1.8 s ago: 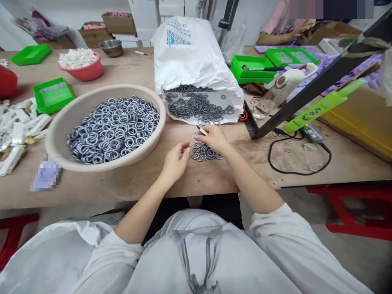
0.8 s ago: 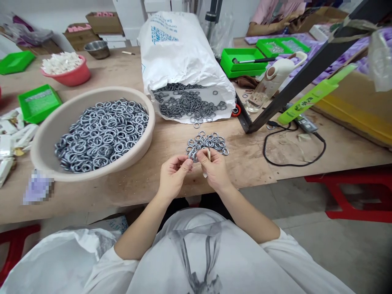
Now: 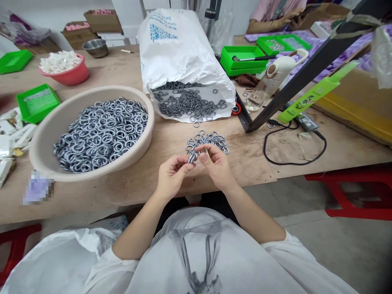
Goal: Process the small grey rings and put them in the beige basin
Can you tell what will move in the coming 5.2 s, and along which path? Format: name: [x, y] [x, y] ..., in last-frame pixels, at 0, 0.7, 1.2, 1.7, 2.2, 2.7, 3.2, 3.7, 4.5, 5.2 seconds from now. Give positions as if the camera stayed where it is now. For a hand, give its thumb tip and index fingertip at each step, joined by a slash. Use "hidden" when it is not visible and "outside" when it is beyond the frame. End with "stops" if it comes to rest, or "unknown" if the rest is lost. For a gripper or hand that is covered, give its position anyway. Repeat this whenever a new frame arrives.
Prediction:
small white-handled knife: [206, 154] [203, 156] [196, 165] [204, 154] [196, 166] [206, 148] [190, 148] [198, 163] [199, 161] [190, 165]
bunch of small grey rings: [192, 158] [190, 159] [191, 161] [191, 163] [192, 163] [191, 172] hidden hidden hidden hidden
bunch of small grey rings: hidden hidden hidden hidden hidden hidden hidden [188, 154] [184, 162] [187, 172]
left hand: [195, 164]/[191, 164] [193, 165]/[191, 164] [190, 166]/[190, 168] [192, 168]/[191, 170] [195, 169]/[192, 171] [190, 180]/[190, 181] [110, 137]/[104, 143] [184, 157]/[188, 147] [189, 162]/[191, 162] [187, 167]/[185, 179]
right hand: [196, 154]/[196, 153] [191, 158]/[192, 156] [193, 168]/[203, 178] [199, 155]/[200, 159] [196, 166]/[204, 176] [204, 145]/[209, 158] [188, 151]/[190, 151] [188, 155]/[187, 166] [185, 163]/[182, 160] [187, 164]/[195, 175]

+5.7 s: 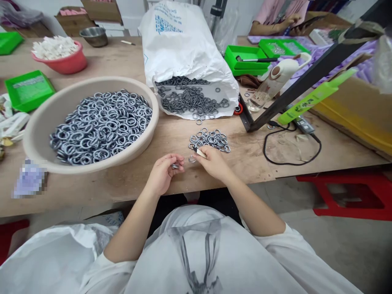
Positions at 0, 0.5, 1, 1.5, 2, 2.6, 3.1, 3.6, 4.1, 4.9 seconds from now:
small white-handled knife: [200, 152] [200, 153] [190, 166] [193, 144] [195, 151] [197, 155] [194, 165] [194, 146] [205, 157] [195, 163]
bunch of small grey rings: [175, 166] [189, 163] [186, 163] [178, 166] [185, 157] [191, 163] [188, 165] [178, 169] [190, 165] [190, 168]
left hand: [181, 157]/[183, 160] [190, 155]/[188, 169] [187, 154]/[184, 169] [180, 159]/[182, 168] [183, 151]/[185, 156] [196, 155]/[191, 167] [193, 158]/[187, 169] [183, 161]/[184, 158] [189, 153]/[194, 164] [196, 158]/[190, 168]
right hand: [191, 155]/[196, 160] [190, 154]/[192, 160] [187, 169]/[198, 176] [186, 148]/[191, 145] [187, 151]/[179, 151] [191, 156]/[187, 158] [190, 169]/[197, 175] [195, 149]/[196, 147] [195, 151]/[196, 157] [193, 166]/[197, 172]

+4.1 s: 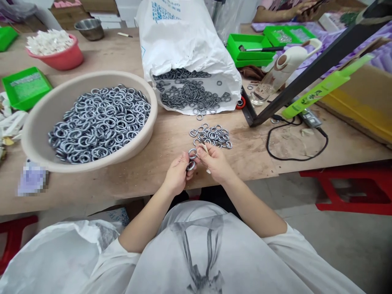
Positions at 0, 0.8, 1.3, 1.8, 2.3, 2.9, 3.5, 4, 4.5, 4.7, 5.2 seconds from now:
small white-handled knife: [206, 154] [196, 160] [202, 140] [201, 151] [202, 156] [197, 166] [192, 132] [207, 146] [208, 151] [204, 153] [197, 163]
bunch of small grey rings: [191, 162] [190, 165] [181, 167] [185, 165] [191, 165] [189, 168] hidden hidden hidden hidden hidden
bunch of small grey rings: hidden hidden hidden hidden hidden hidden hidden [194, 143] [188, 154] [189, 157] [189, 159]
left hand: [189, 150]/[195, 161] [197, 155]/[191, 165] [190, 158]/[187, 167] [186, 147]/[189, 157] [196, 153]/[194, 162] [195, 156]/[189, 167] [110, 124]/[114, 118] [164, 143]/[169, 136] [190, 151]/[191, 156] [188, 154]/[190, 163] [190, 156]/[189, 164]
right hand: [196, 148]/[196, 154] [194, 163]/[198, 169] [197, 142]/[202, 142] [193, 149]/[192, 153] [190, 162]/[191, 151] [192, 170]/[204, 175] [192, 136]/[194, 133] [195, 142]/[193, 147] [195, 153]/[197, 152] [196, 158]/[195, 151] [196, 168]/[199, 175]

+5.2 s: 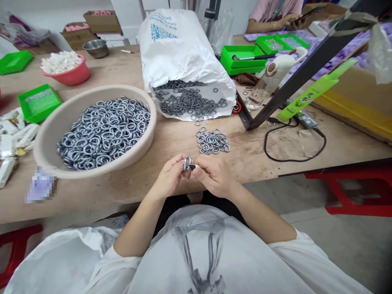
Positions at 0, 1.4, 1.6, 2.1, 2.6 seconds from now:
small white-handled knife: [194, 167] [203, 160] [195, 171] [205, 134] [193, 125]
left hand: [188, 160]/[188, 168] [192, 164]/[187, 177] [190, 164]/[186, 176] [188, 167]/[191, 174] [175, 154]/[175, 156]
right hand: [193, 171]/[197, 178] [197, 164]/[202, 171] [192, 175]/[204, 181] [196, 136]/[201, 141] [186, 130]/[190, 136]

